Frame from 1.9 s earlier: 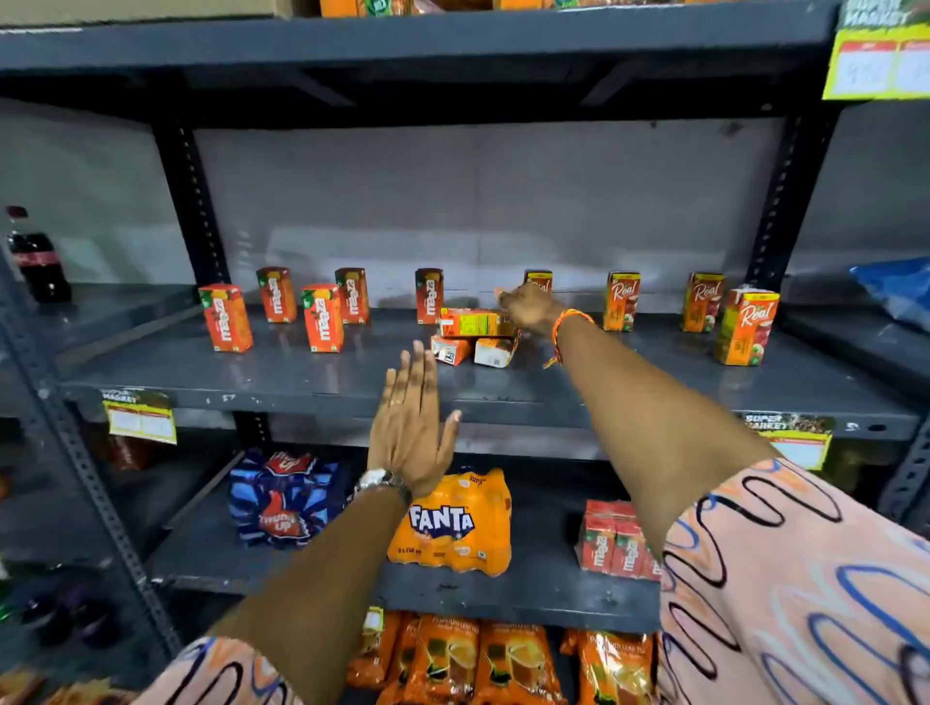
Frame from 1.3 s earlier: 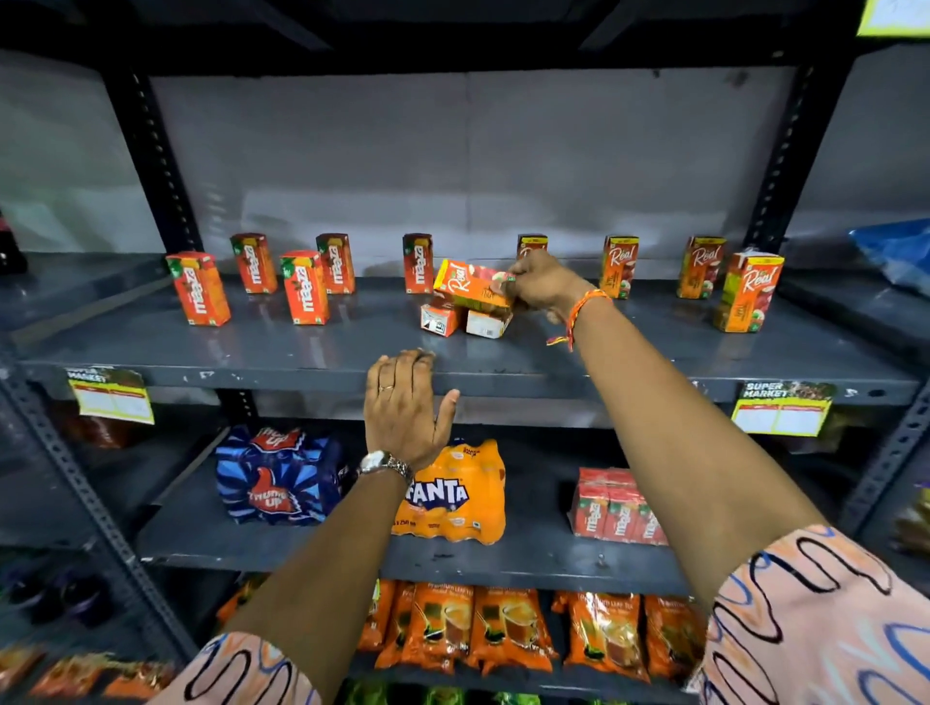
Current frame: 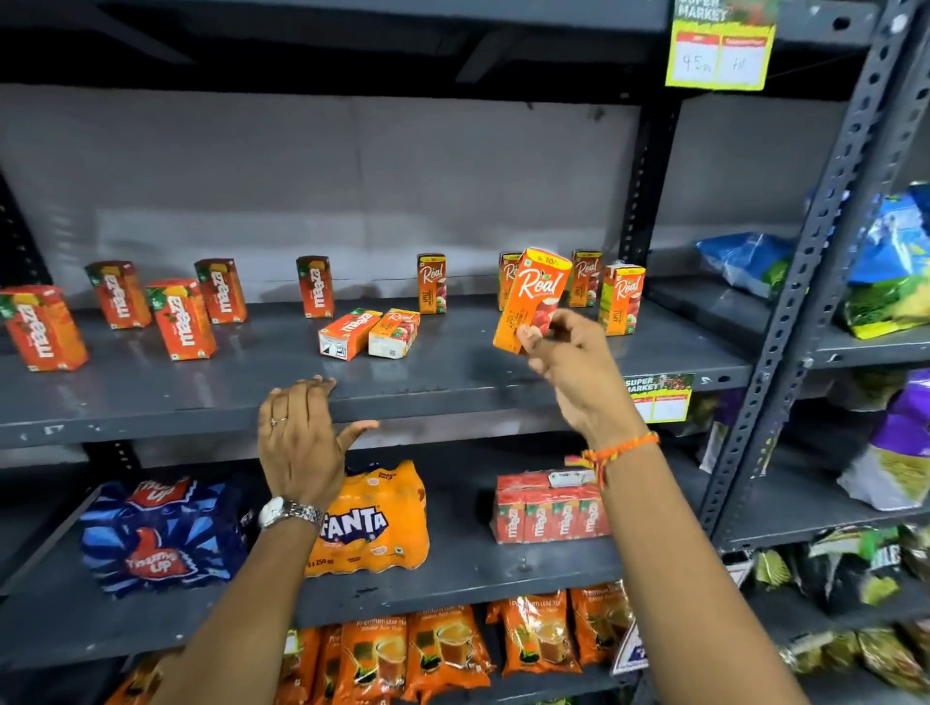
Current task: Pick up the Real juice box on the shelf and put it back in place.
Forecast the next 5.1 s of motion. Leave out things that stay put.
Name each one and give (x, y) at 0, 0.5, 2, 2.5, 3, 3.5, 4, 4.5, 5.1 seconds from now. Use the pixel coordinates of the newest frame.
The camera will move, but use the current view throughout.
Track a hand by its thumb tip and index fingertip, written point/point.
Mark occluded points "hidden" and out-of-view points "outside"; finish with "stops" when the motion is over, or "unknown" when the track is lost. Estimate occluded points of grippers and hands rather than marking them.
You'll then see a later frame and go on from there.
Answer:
orange Real juice box: (394, 333) (394, 333) (371, 328) (404, 286) (457, 269) (452, 297) (441, 309) stops
red-orange Maaza juice box: (349, 333) (349, 333) (349, 333) (349, 333) (349, 333) (349, 333) (349, 333) (349, 333) (328, 333)
left hand: (372, 417)/(321, 392) (371, 416)/(322, 389) (331, 417)/(296, 383) (335, 416)/(297, 382) (331, 420)/(296, 384) (331, 420)/(298, 388) (332, 420)/(300, 388) (334, 420)/(300, 386) (174, 420)/(173, 392)
right hand: (518, 334)/(521, 322) (534, 325)/(544, 320) (367, 334)/(375, 331) (398, 316)/(407, 296) (441, 327)/(473, 260) (430, 342)/(449, 307) (438, 332)/(449, 315) (434, 338)/(476, 305) (312, 321)/(346, 348)

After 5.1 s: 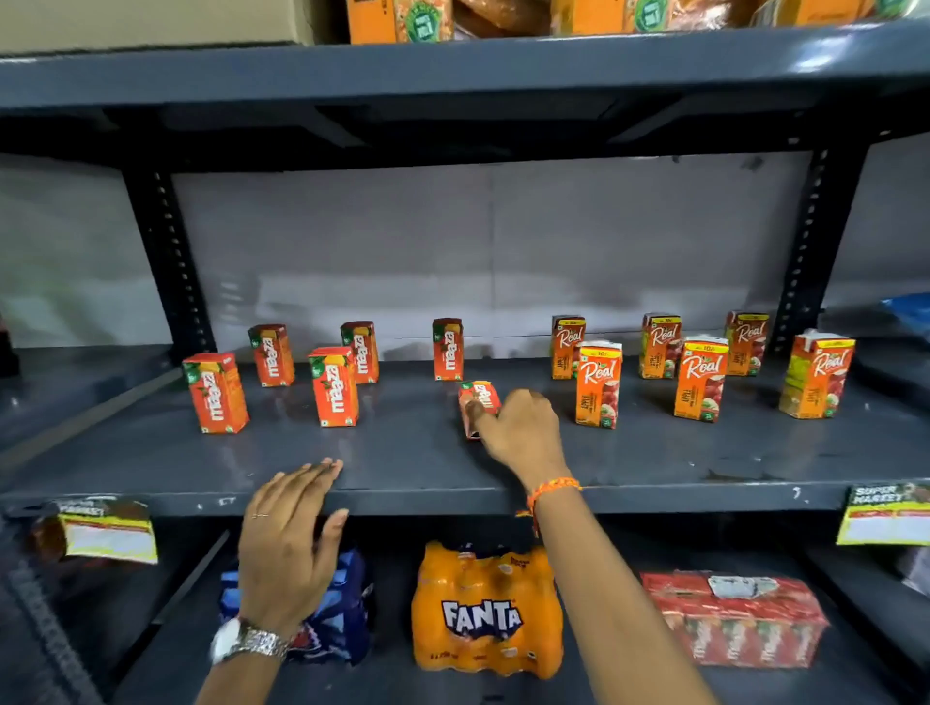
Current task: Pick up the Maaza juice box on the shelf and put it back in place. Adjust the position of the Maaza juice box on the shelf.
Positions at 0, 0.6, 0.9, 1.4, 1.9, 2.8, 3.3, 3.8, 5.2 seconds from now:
red-orange Maaza juice box: (478, 407) (449, 412) (452, 361) (421, 337) (444, 342) (445, 384) stops
left hand: (336, 502)/(330, 467) (348, 511)/(338, 475) (349, 510)/(338, 473) (349, 514)/(340, 474) (348, 516)/(341, 474) (346, 514)/(338, 474) (327, 423)/(302, 386) (330, 419)/(326, 394) (330, 422)/(323, 398)
right hand: (466, 396)/(497, 425) (466, 403)/(466, 424) (458, 383)/(463, 371) (410, 403)/(461, 331) (450, 382)/(452, 363) (430, 422)/(455, 397) (434, 424)/(455, 395) (433, 424)/(451, 397) (438, 422)/(459, 396)

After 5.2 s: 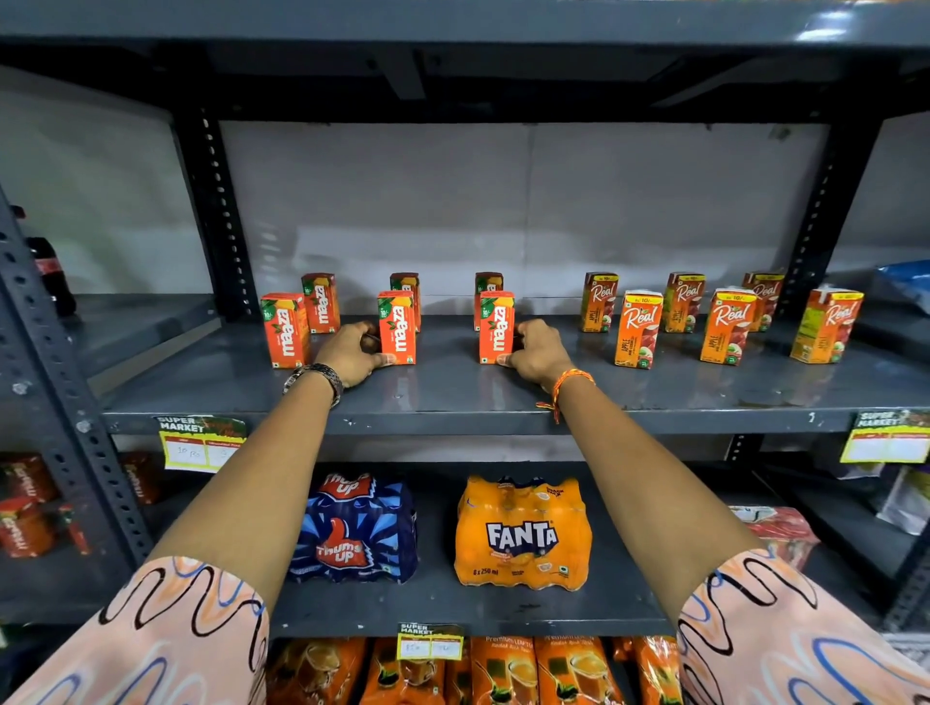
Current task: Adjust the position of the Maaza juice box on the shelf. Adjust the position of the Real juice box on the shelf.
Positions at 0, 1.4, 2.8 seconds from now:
red-orange Maaza juice box: (397, 327) (435, 326) (435, 326)
left hand: (392, 360)/(381, 340) (649, 365)/(632, 343) (669, 361)/(599, 350)
right hand: (492, 361)/(508, 340) (718, 360)/(718, 327) (762, 350)/(772, 322)

